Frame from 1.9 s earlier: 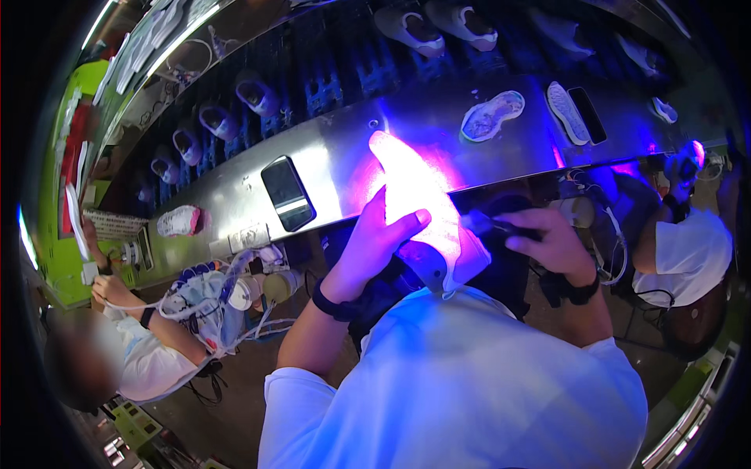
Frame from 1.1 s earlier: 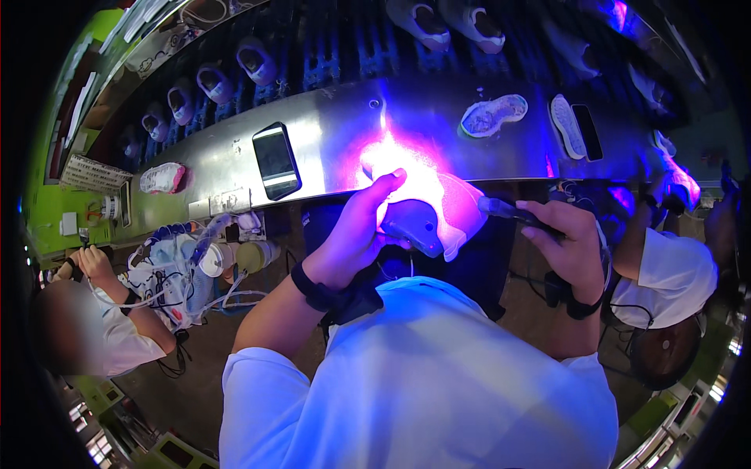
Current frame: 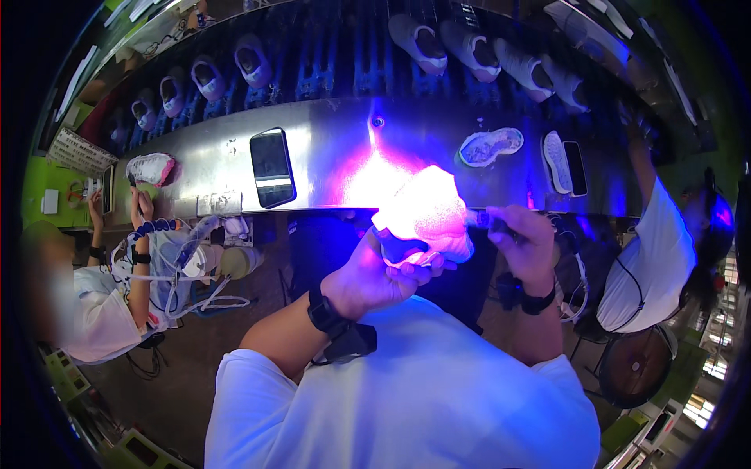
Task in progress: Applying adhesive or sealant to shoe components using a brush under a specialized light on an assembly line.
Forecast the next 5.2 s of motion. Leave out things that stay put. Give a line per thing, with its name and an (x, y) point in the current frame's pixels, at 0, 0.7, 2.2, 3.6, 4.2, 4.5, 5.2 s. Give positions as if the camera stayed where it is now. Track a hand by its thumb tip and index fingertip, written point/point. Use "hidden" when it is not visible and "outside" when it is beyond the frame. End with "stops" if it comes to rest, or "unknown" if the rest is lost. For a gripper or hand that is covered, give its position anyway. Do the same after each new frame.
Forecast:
black-handled adhesive brush: (490, 220) (501, 238) (532, 158) (530, 145) (534, 154) (521, 191) (433, 195)
white shoe upper on last: (425, 218) (428, 177) (364, 58) (297, 51) stops
white shoe upper on last: (471, 50) (471, 50) (471, 50) (470, 38) (458, 155) (404, 189) (379, 230)
left hand: (399, 209)/(452, 239) (466, 227)/(442, 144) (380, 34)/(355, 49) (466, 31)/(447, 30) (420, 174)/(428, 134) (422, 191)/(434, 173) (396, 269)/(387, 228)
right hand: (488, 235)/(487, 208) (500, 255)/(500, 230) (524, 176)/(526, 159) (524, 164)/(528, 147) (528, 172)/(527, 159) (514, 209)/(522, 187) (440, 213)/(439, 193)

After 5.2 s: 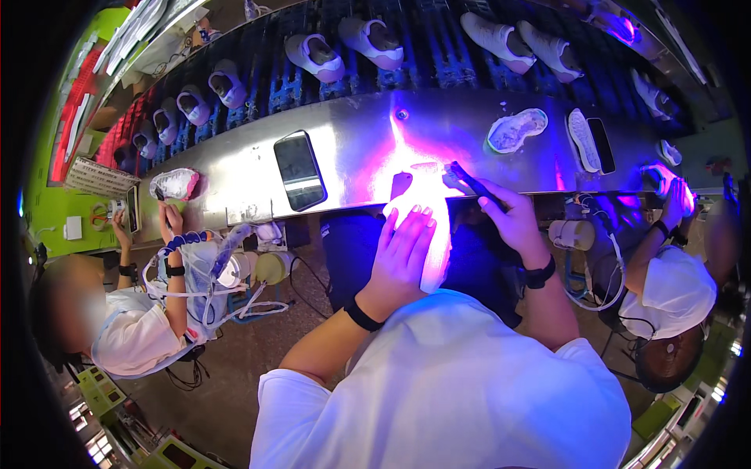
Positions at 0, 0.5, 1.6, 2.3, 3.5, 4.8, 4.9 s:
black-handled adhesive brush: (472, 184) (471, 202) (516, 233) (540, 220) (557, 174) (554, 175) (553, 184)
white shoe upper on last: (422, 223) (421, 223) (461, 209) (498, 193) (497, 140) (526, 204) (523, 201)
left hand: (444, 261)/(433, 221) (436, 261)/(431, 227) (481, 244)/(480, 198) (520, 216)/(511, 168) (503, 169)/(504, 105) (537, 227)/(511, 184) (529, 216)/(508, 181)
right hand: (481, 202)/(478, 181) (475, 218)/(468, 196) (521, 252)/(514, 226) (544, 238)/(538, 212) (550, 190)/(553, 166) (562, 197)/(559, 171) (558, 202)/(557, 176)

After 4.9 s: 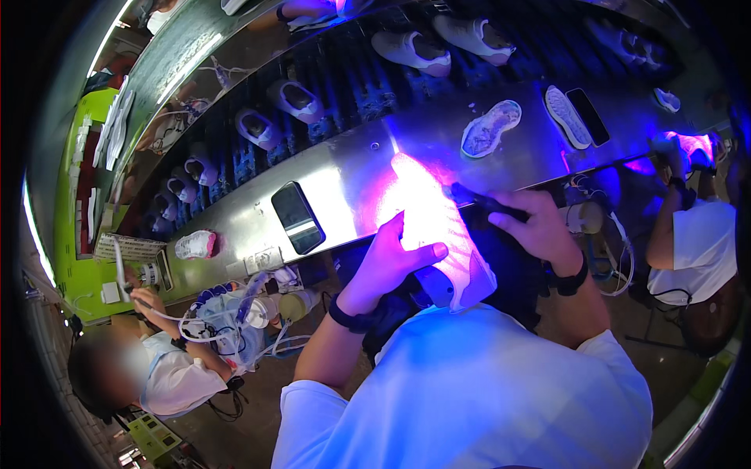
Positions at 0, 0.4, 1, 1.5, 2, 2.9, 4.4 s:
black-handled adhesive brush: (483, 203) (481, 187) (510, 253) (510, 239) (518, 240) (477, 219) (522, 148)
white shoe upper on last: (440, 234) (443, 231) (426, 228) (432, 220) (431, 220) (446, 223) (341, 103)
left hand: (445, 249)/(434, 212) (447, 239)/(438, 209) (418, 238)/(416, 212) (432, 237)/(418, 203) (425, 231)/(414, 201) (382, 238)/(417, 242) (336, 93)/(318, 102)
right hand: (493, 220)/(486, 193) (493, 205)/(487, 181) (520, 268)/(510, 244) (520, 252)/(513, 226) (527, 255)/(519, 231) (498, 236)/(478, 209) (520, 175)/(518, 152)

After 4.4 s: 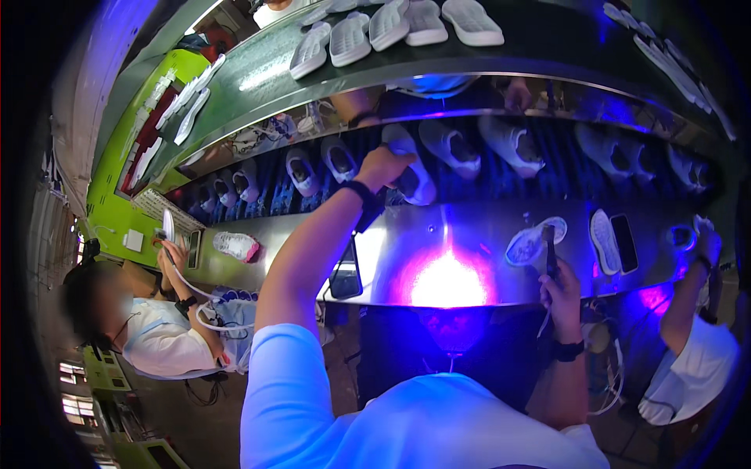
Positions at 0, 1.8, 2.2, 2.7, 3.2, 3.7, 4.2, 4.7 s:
black-handled adhesive brush: (550, 256) (554, 250) (544, 273) (501, 294) (468, 290) (469, 318) (481, 331) (496, 332)
white shoe upper on last: (408, 164) (363, 157) stops
white shoe upper on last: (510, 145) (488, 193) (441, 277) (422, 310) (419, 320) (419, 317) (428, 315) (444, 308)
left hand: (413, 161)/(393, 161) (485, 197)/(474, 174) (454, 291)/(463, 263) (438, 325)/(415, 282) (430, 350)/(426, 326) (430, 347)/(428, 322) (442, 345)/(441, 312) (460, 336)/(458, 296)
right hand: (542, 278)/(546, 258) (543, 266)/(549, 249) (536, 292)/(542, 273) (503, 308)/(506, 292) (471, 302)/(472, 289) (471, 330)/(470, 316) (483, 343)/(482, 328) (494, 345)/(495, 329)

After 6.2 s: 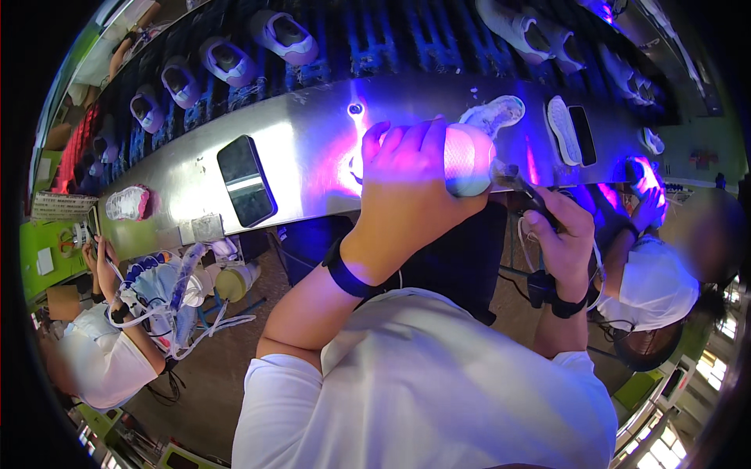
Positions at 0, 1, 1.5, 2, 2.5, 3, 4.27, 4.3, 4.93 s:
black-handled adhesive brush: (532, 196) (533, 206) (512, 212) (505, 205) (516, 246) (534, 256) (533, 225) (534, 225) (509, 237)
white shoe upper on last: (434, 161) (463, 250) (458, 258) (457, 232) (441, 231) (449, 239) (441, 246) (442, 245) (433, 257)
left hand: (476, 187)/(445, 124) (459, 305)/(449, 196) (470, 293)/(439, 214) (458, 236)/(444, 204) (440, 229)/(431, 192) (445, 230)/(435, 194) (398, 236)/(458, 255) (399, 235)/(459, 255) (401, 240)/(477, 280)
right hand: (525, 216)/(530, 187) (543, 232)/(540, 199) (525, 243)/(518, 212) (514, 225)/(507, 199) (528, 264)/(518, 242) (545, 276)/(537, 250) (546, 249)/(546, 217) (545, 248)/(545, 216) (514, 254)/(514, 228)

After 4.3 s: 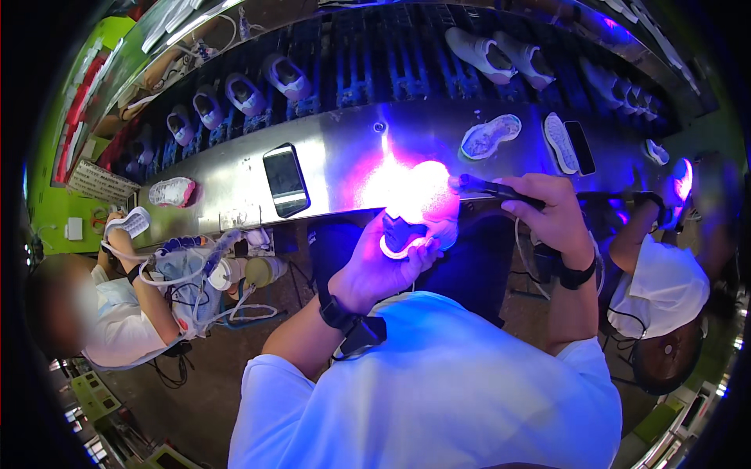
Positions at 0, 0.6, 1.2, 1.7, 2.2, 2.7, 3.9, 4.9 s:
black-handled adhesive brush: (493, 189) (479, 207) (497, 211) (515, 157) (512, 206) (531, 150) (444, 119) (488, 158)
white shoe upper on last: (422, 209) (416, 215) (428, 182) (441, 200) (445, 200) (343, 75) (160, 112) (160, 112)
left hand: (391, 204)/(440, 223) (393, 207)/(452, 238) (436, 214)/(430, 156) (472, 239)/(454, 167) (454, 202)/(448, 163) (356, 53)/(335, 56) unknown
right hand: (506, 208)/(501, 181) (487, 223)/(481, 197) (497, 224)/(500, 198) (526, 183)/(525, 154) (518, 224)/(515, 200) (530, 171)/(529, 154) (434, 142)/(437, 124) (484, 186)/(483, 162)

